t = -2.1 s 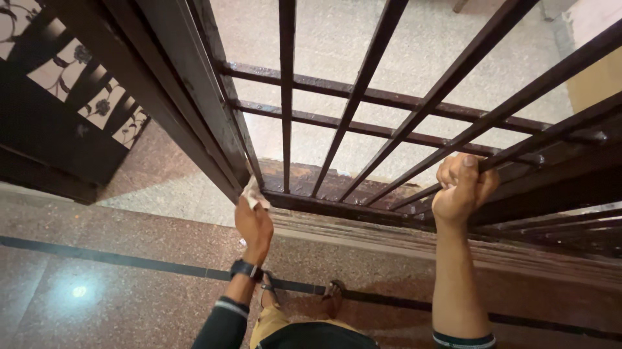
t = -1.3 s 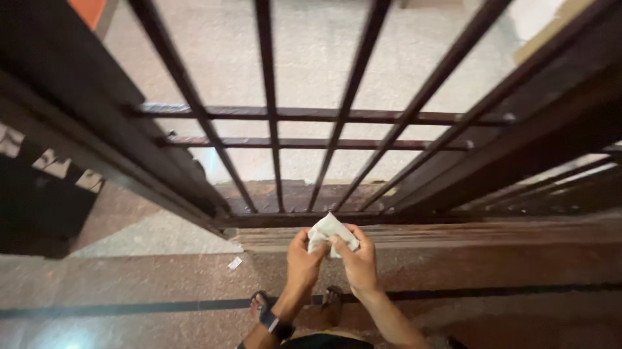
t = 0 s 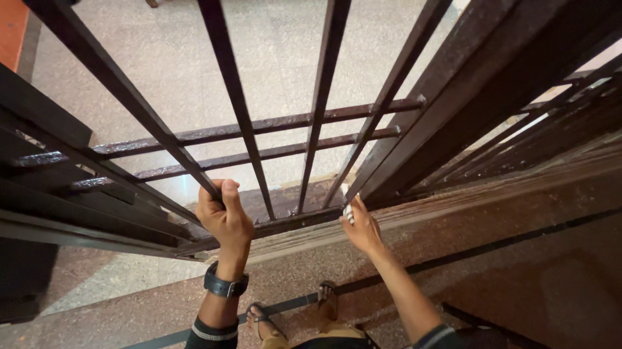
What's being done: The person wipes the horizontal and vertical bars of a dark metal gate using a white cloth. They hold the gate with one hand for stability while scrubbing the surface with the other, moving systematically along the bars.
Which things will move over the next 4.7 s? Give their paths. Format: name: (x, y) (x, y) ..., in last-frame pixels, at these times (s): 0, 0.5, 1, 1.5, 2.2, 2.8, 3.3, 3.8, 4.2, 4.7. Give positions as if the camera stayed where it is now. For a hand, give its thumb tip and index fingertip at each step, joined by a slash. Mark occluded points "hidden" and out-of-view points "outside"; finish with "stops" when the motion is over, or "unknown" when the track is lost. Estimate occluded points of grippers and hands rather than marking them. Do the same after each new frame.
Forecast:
white cloth: (349, 213) (356, 209) (349, 204) (353, 205) (381, 177) (400, 191) (404, 146) (394, 163) (418, 131) (381, 170)
right hand: (342, 217)/(348, 191) (352, 218)/(354, 201) (349, 208)/(350, 196) (354, 208)/(358, 194) (382, 177)/(388, 153) (400, 191)/(406, 178) (408, 139)/(419, 115) (392, 161)/(401, 136) (411, 132)/(427, 98) (378, 172)/(385, 146)

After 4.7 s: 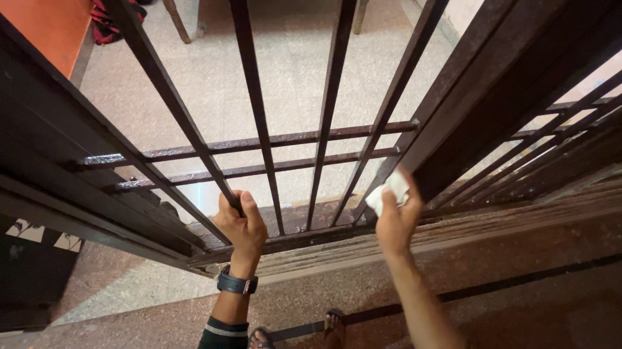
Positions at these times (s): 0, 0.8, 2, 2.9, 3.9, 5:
white cloth: (388, 193) (407, 173) (427, 151) (403, 178) (380, 176) (376, 170)
right hand: (385, 194)/(392, 170) (401, 167)/(406, 162) (425, 143)/(414, 142) (403, 172)/(401, 150) (378, 173)/(387, 150) (375, 170)/(382, 148)

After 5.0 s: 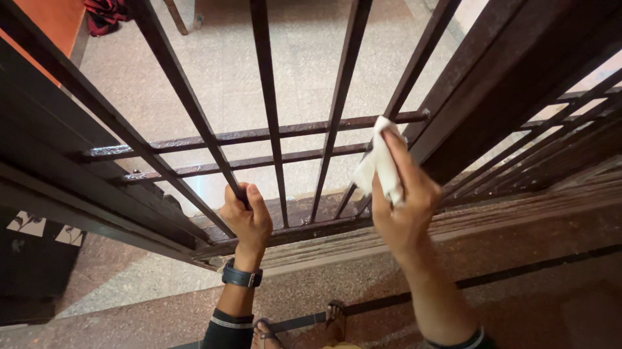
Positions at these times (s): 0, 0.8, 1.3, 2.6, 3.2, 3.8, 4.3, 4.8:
white cloth: (381, 162) (346, 181) (356, 154) (355, 163) (291, 183) (295, 179) (293, 185) (330, 175)
right hand: (380, 162)/(388, 140) (343, 173)/(329, 167) (354, 150)/(360, 116) (355, 163)/(363, 137) (288, 180)/(290, 150) (294, 172)/(284, 164) (292, 180)/(297, 150) (320, 159)/(322, 139)

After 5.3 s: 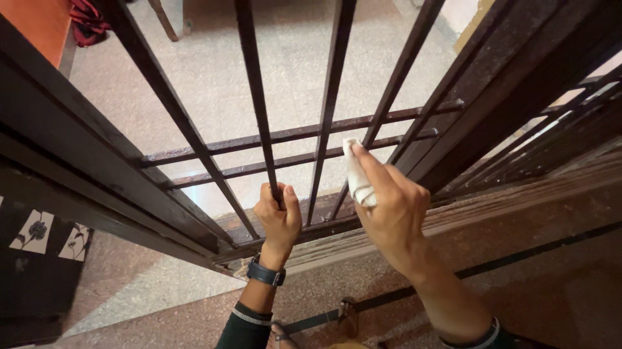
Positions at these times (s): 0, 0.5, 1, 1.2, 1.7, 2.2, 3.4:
white cloth: (358, 174) (335, 189) (342, 158) (354, 147) (328, 180) (287, 194) (311, 182)
left hand: (288, 184)/(285, 193) (286, 184)/(282, 192) (288, 185)/(285, 193) (288, 185)/(284, 193) (290, 185)/(286, 193) (300, 192)/(287, 192) (287, 184)/(284, 191)
right hand: (352, 169)/(359, 151) (332, 184)/(330, 161) (333, 155)/(333, 123) (347, 143)/(351, 116) (323, 172)/(329, 147) (287, 195)/(291, 155) (302, 178)/(305, 149)

